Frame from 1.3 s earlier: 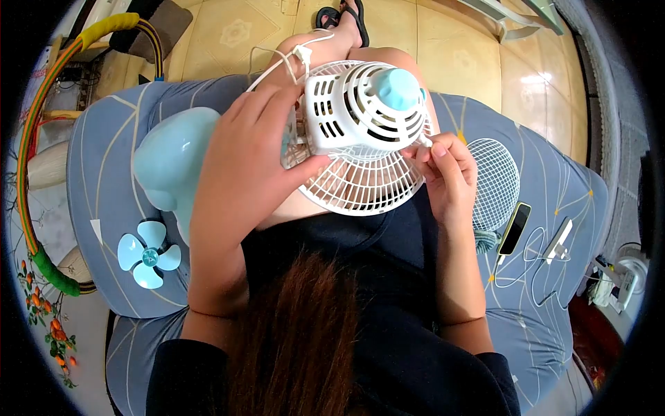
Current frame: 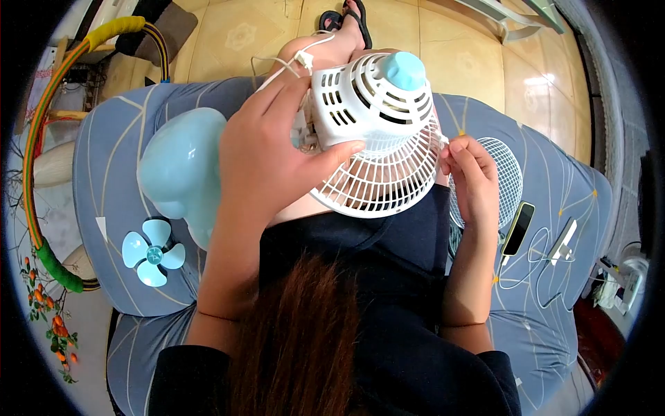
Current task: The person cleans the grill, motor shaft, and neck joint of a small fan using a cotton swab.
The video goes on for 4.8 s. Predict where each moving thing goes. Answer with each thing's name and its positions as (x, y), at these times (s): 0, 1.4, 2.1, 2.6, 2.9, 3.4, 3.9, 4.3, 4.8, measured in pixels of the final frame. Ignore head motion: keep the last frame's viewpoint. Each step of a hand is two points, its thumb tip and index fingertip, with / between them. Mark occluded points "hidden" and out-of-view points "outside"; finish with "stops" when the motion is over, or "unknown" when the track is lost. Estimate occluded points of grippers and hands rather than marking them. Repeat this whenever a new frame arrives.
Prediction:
small white and blue fan: (338, 127) (352, 114) (421, 112) (414, 139) (406, 142) (404, 151) (394, 155) (390, 153) (392, 150)
cotton swab: (445, 142) (524, 98) hidden (550, 18) (535, 13) (503, 17) (487, 48) hidden hidden
left hand: (343, 144)/(317, 70) (288, 135)/(283, 81) (371, 161)/(327, 113) (390, 195)/(362, 142) (398, 197)/(373, 154) (383, 197)/(366, 154) (375, 203)/(360, 157) (372, 199)/(358, 153) (380, 194)/(361, 150)
right hand: (454, 144)/(443, 151) (533, 118)/(517, 117) unknown

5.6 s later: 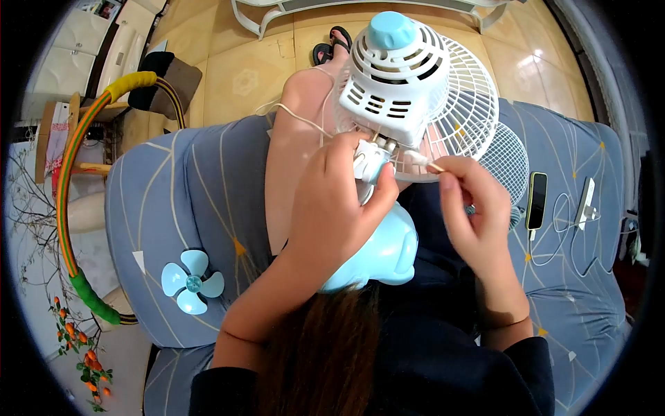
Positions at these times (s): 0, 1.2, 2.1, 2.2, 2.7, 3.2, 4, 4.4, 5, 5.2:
cotton swab: (426, 162) (391, 156) (391, 160) (390, 159) (386, 161) (413, 167) (395, 167) (401, 163) (401, 159) (399, 167)
left hand: (387, 170)/(365, 134) (385, 178)/(365, 135) (384, 182)/(361, 139) (385, 183)/(362, 140) (381, 183)/(358, 145) stops
right hand: (441, 178)/(435, 167) (403, 175)/(405, 166) (399, 177)/(401, 163) (399, 178)/(399, 163) (396, 179)/(396, 165) (420, 182)/(431, 177) (403, 184)/(409, 177) (411, 185)/(418, 176) (410, 182)/(418, 174) (412, 186)/(419, 180)

